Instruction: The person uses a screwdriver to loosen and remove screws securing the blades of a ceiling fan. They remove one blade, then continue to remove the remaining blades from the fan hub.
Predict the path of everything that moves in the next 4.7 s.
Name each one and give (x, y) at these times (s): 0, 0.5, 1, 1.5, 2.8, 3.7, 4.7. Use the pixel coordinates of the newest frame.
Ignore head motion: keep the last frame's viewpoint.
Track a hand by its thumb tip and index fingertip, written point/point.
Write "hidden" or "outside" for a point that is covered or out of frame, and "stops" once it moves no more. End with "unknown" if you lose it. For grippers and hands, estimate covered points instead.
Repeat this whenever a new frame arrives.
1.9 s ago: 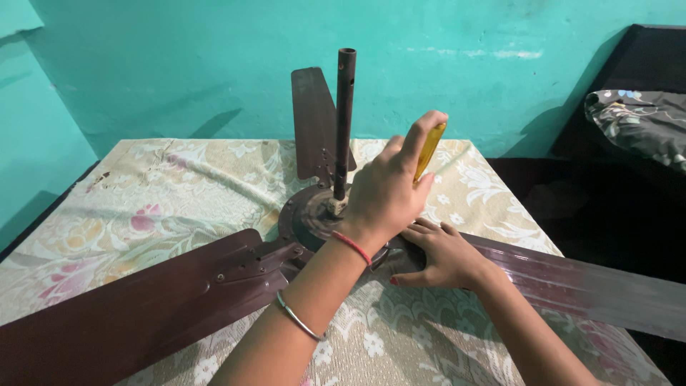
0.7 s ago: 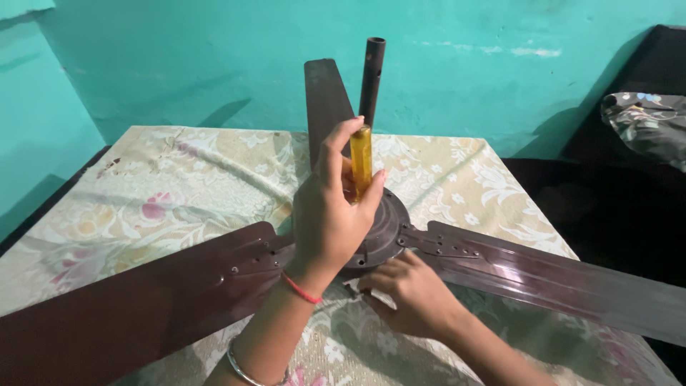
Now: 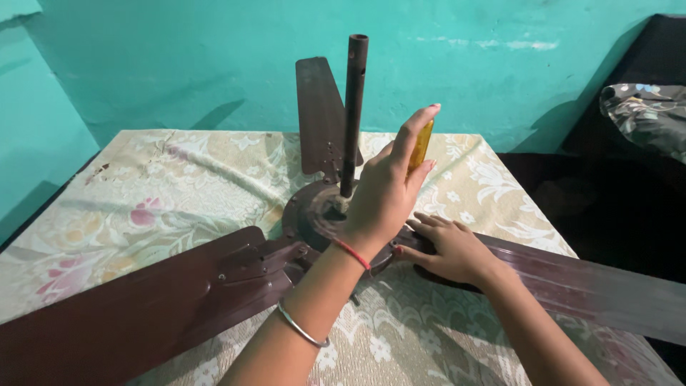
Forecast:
yellow-handled screwdriver: (417, 159) (416, 161) (428, 152) (430, 150) (423, 154) (423, 149) (429, 150)
brown fan blade: (573, 287) (573, 287) (567, 286) (575, 283) (553, 224) (560, 223) (562, 221)
left hand: (435, 162)/(430, 107) (434, 162)/(430, 106) (432, 160)/(448, 102) (442, 160)/(451, 99) (438, 162)/(444, 95) stops
right hand: (400, 253)/(411, 221) (399, 255)/(410, 225) (416, 289)/(421, 219) (424, 291)/(415, 224) (476, 231)/(471, 228) (472, 237)/(469, 233) (472, 235)/(469, 231)

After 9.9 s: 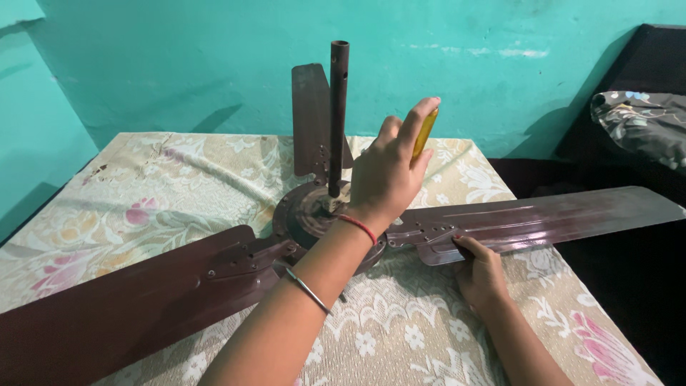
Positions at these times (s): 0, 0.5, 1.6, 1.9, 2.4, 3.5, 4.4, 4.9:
yellow-handled screwdriver: (419, 147) (418, 143) (419, 137) (419, 138) (418, 138) (399, 212) (350, 319) (320, 312)
brown fan blade: (544, 220) (545, 221) (545, 222) (544, 222) (543, 222) (543, 226) (537, 215) (489, 122)
left hand: (431, 149)/(433, 95) (423, 153)/(426, 93) (421, 149)/(422, 88) (421, 152)/(423, 90) (422, 149)/(420, 91) (389, 221)/(388, 211) (355, 328)/(357, 312) (314, 207)/(309, 190)
right hand: (461, 237)/(461, 234) (462, 237)/(461, 234) (462, 239)/(461, 234) (462, 238)/(460, 235) (461, 237)/(460, 235) (463, 240)/(461, 238) (480, 237)/(476, 233) (427, 218)/(429, 198)

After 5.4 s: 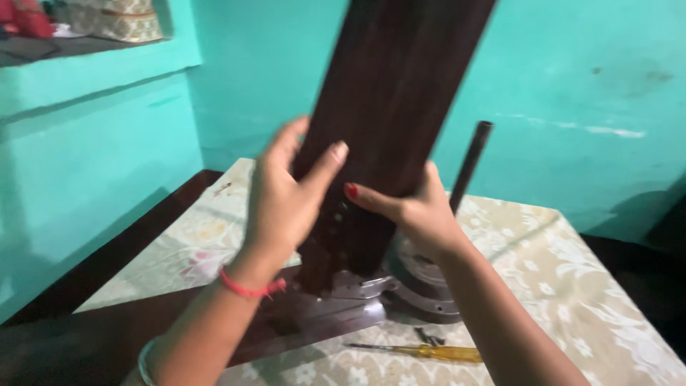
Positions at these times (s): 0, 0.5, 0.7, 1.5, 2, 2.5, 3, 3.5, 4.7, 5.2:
yellow-handled screwdriver: (423, 352) (423, 352) (423, 352) (423, 352) (423, 352) (423, 352) (423, 352) (423, 352) (423, 352) (445, 366)
brown fan blade: (388, 113) (275, 113) (265, 149) (222, 248) (236, 252) stops
left hand: (341, 147)/(322, 117) (232, 148)/(216, 124) (217, 183)/(204, 163) (194, 272)/(173, 268) (267, 256)/(258, 239) (420, 270)/(403, 241) (436, 276)/(417, 255) (426, 274)/(418, 253) (444, 347)/(427, 348) (420, 364)/(435, 353)
right hand: (353, 192)/(370, 154) (262, 167)/(281, 144) (249, 204)/(265, 189) (241, 240)/(237, 239) (324, 220)/(319, 202) (479, 269)/(472, 259) (486, 290)/(481, 272) (487, 292)/(482, 275) (457, 327)/(467, 301) (463, 377)/(463, 366)

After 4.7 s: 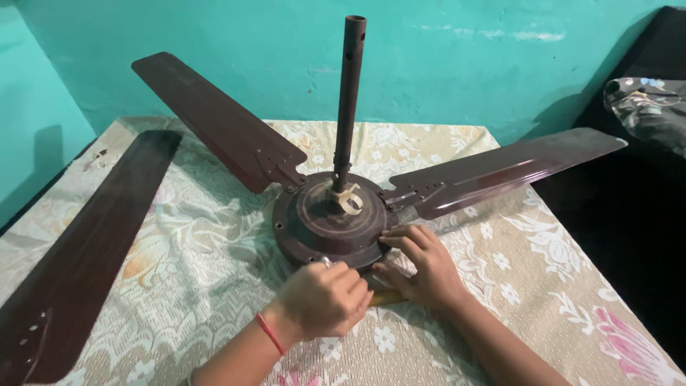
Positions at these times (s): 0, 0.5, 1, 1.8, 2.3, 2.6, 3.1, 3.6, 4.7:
yellow-handled screwdriver: (381, 298) (370, 308) (396, 314) (411, 292) (411, 292) (411, 292) (411, 292) (395, 303) (388, 201)
pair of small dark screws: hidden hidden (339, 290) (219, 250) (140, 224) (145, 230) (151, 230) (158, 231) (158, 231)
small dark screw: hidden hidden hidden hidden (196, 249) (173, 225) stops
left hand: (363, 294)/(346, 299) (342, 315)/(358, 300) (348, 322)/(351, 306) (286, 328)/(298, 314) (155, 228)/(160, 217) (149, 239)/(159, 224) (159, 232)/(172, 219) (273, 250)/(287, 234) (390, 221)/(385, 167)
right hand: (378, 270)/(385, 241) (385, 320)/(385, 307) (431, 320)/(414, 292) (352, 338)/(336, 338) (210, 254)/(199, 251) (177, 234)/(180, 229) (216, 258)/(197, 237) (407, 311)/(397, 290) (398, 206)/(400, 176)

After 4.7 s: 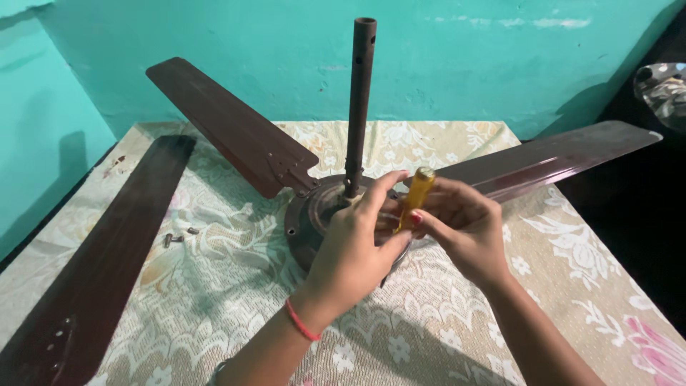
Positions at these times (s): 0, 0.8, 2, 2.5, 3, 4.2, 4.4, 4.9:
yellow-handled screwdriver: (411, 211) (415, 179) (436, 169) (398, 182) (430, 177) (439, 165) (434, 169) (438, 177)
left hand: (411, 231)/(405, 174) (416, 189)/(404, 120) (448, 178)/(464, 107) (403, 182)/(402, 113) (438, 186)/(457, 112) (453, 178)/(459, 102) (445, 173)/(453, 102) (453, 181)/(461, 113)
right hand: (419, 214)/(420, 182) (402, 271)/(395, 245) (399, 280)/(394, 250) (396, 277)/(392, 249) (397, 277)/(417, 247) (404, 243)/(394, 236) stops

